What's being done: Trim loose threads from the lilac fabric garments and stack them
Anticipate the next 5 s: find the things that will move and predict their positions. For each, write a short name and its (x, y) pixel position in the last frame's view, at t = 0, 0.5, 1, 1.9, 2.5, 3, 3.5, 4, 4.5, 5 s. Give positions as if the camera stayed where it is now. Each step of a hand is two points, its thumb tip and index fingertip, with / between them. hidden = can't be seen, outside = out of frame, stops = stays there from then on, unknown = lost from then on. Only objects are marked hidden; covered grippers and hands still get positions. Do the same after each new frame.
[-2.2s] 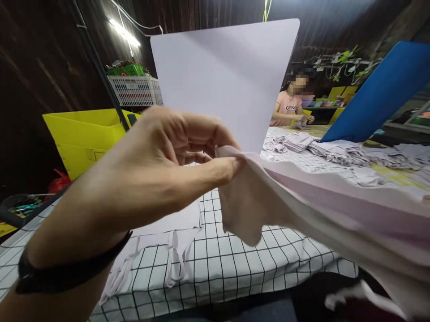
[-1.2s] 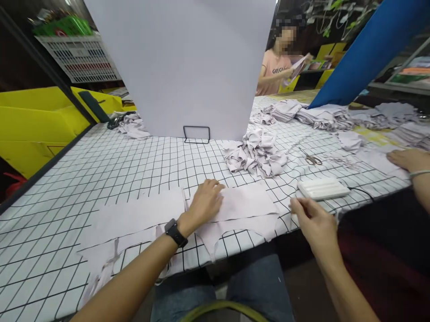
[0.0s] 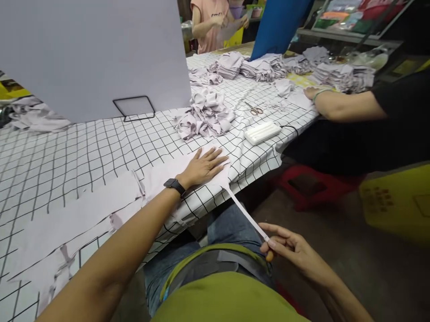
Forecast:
small orange-handled tool: (269, 256) (280, 255) (252, 223) (219, 187) (216, 179) (213, 177) (217, 175) hidden hidden hidden
left hand: (224, 167)/(228, 158) (224, 167)/(228, 158) (228, 189)/(232, 187) (204, 176)/(207, 180) (203, 171)/(204, 178) (204, 172)/(204, 179) (203, 175)/(205, 179) (174, 187)/(178, 184) (183, 207)/(180, 199) (181, 207)/(181, 200)
right hand: (266, 239)/(255, 231) (292, 240)/(279, 238) (232, 195)/(230, 202) (209, 172)/(214, 185) (207, 167)/(212, 178) (203, 166)/(210, 176) (200, 166)/(212, 177) (194, 220)/(194, 222) (196, 255)/(207, 266) (216, 241)/(213, 243)

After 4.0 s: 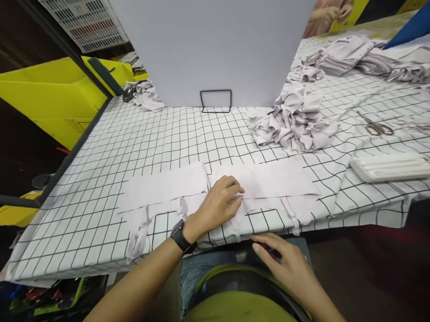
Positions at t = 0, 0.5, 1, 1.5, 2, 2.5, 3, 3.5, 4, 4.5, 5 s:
small orange-handled tool: hidden hidden hidden hidden (276, 274) (269, 261) (263, 224) (256, 208) (257, 209) hidden hidden
left hand: (243, 197)/(247, 196) (245, 222)/(243, 211) (244, 221)/(244, 213) (279, 261)/(283, 248) (272, 236)/(264, 223) (252, 220)/(251, 219) (238, 194)/(241, 197) (242, 191)/(242, 200) (239, 196)/(238, 204) (219, 180)/(224, 177) (216, 170)/(214, 170)
right hand: (256, 244)/(251, 243) (258, 293)/(263, 308) outside/(293, 302) (270, 255)/(273, 276) (258, 246)/(255, 243) (247, 231)/(250, 241) (248, 199)/(253, 216) (243, 188)/(252, 203) (237, 190)/(251, 204) (293, 168)/(299, 174) (304, 156)/(308, 155)

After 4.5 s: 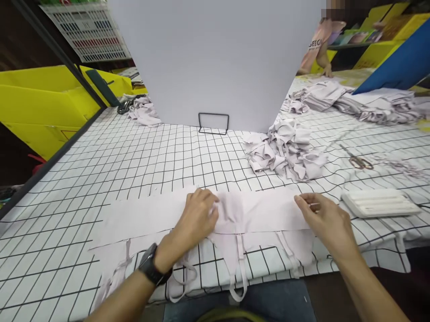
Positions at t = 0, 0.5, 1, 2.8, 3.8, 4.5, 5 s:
lilac strappy garment: (261, 219) (260, 218) (269, 218) (139, 293) (145, 226) stops
left hand: (215, 209)/(220, 206) (212, 197)/(210, 198) (211, 205)/(212, 207) outside (171, 197)/(176, 204) (258, 204)/(269, 186) (266, 178)/(261, 183)
right hand: (291, 200)/(296, 206) (302, 190)/(304, 187) (323, 184)/(313, 184) (194, 222)/(199, 209) (177, 200)/(181, 187) (204, 241)/(197, 209) (304, 196)/(291, 192)

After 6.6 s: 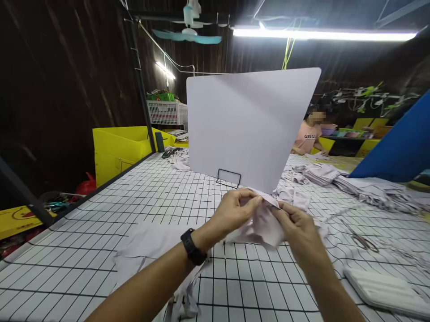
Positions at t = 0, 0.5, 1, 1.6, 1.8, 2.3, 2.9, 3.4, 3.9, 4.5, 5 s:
lilac strappy garment: (265, 222) (272, 247) (278, 246) (325, 281) (329, 284) (303, 242) (287, 276) (327, 230) (332, 230) (356, 228) outside
left hand: (265, 198)/(268, 206) (250, 206)/(258, 250) (279, 208)/(269, 212) (309, 216)/(297, 236) (316, 215)/(304, 228) (295, 228)/(306, 220) (312, 209)/(305, 204) (263, 243)/(257, 240) (237, 195)/(238, 190) (235, 168)/(240, 172) (248, 158)/(259, 151)
right hand: (267, 208)/(267, 212) (284, 201)/(279, 209) (298, 206)/(296, 217) (327, 216)/(325, 228) (318, 219)/(316, 226) (308, 190)/(310, 200) (309, 213)/(296, 186) (357, 186)/(364, 185) outside/(422, 198) outside unknown

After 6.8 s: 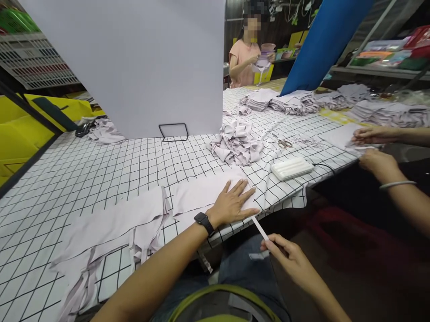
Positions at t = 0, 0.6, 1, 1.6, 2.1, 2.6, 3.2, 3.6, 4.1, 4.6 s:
small orange-handled tool: hidden hidden (286, 254) hidden hidden (239, 205) (239, 201) (240, 200) (239, 201) hidden
left hand: (259, 212)/(255, 189) (260, 212)/(255, 188) (253, 194)/(254, 182) (243, 222)/(247, 227) (229, 205)/(231, 205) (228, 194)/(228, 201) (227, 194)/(228, 201) (227, 194)/(227, 201) (228, 194)/(227, 202) (225, 193)/(226, 201)
right hand: (264, 239)/(262, 250) (315, 295)/(306, 289) (290, 248)/(279, 239) (244, 228)/(247, 241) (242, 206)/(245, 215) (231, 190)/(236, 204) (230, 185)/(236, 199) (230, 185)/(236, 198) (228, 186)/(236, 200) (226, 188)/(234, 201)

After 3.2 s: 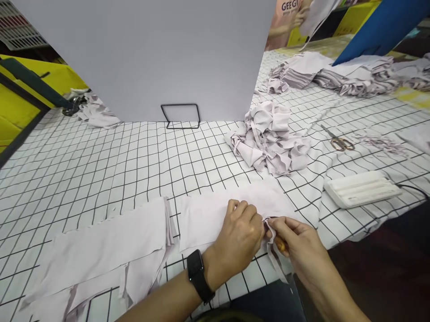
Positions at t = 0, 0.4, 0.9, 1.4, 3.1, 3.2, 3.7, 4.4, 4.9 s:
lilac strappy garment: (230, 213) (231, 213) (232, 213) (234, 213) (238, 250) (238, 255) (237, 244) (241, 220) (238, 221)
small orange-handled tool: (280, 244) (282, 244) (282, 247) hidden outside outside outside (233, 276) (229, 262)
left hand: (257, 222)/(257, 232) (258, 223)/(256, 233) (260, 224)/(256, 235) (253, 219)/(254, 230) (223, 299)/(230, 288) (226, 315)/(236, 308) (235, 309)/(241, 316) (213, 231)/(218, 234) (216, 234)/(216, 245)
right hand: (266, 214)/(272, 235) (266, 215)/(273, 234) (263, 218)/(273, 239) (261, 222)/(270, 239) outside outside outside/(235, 315) (216, 247)/(222, 262) (212, 235)/(222, 253)

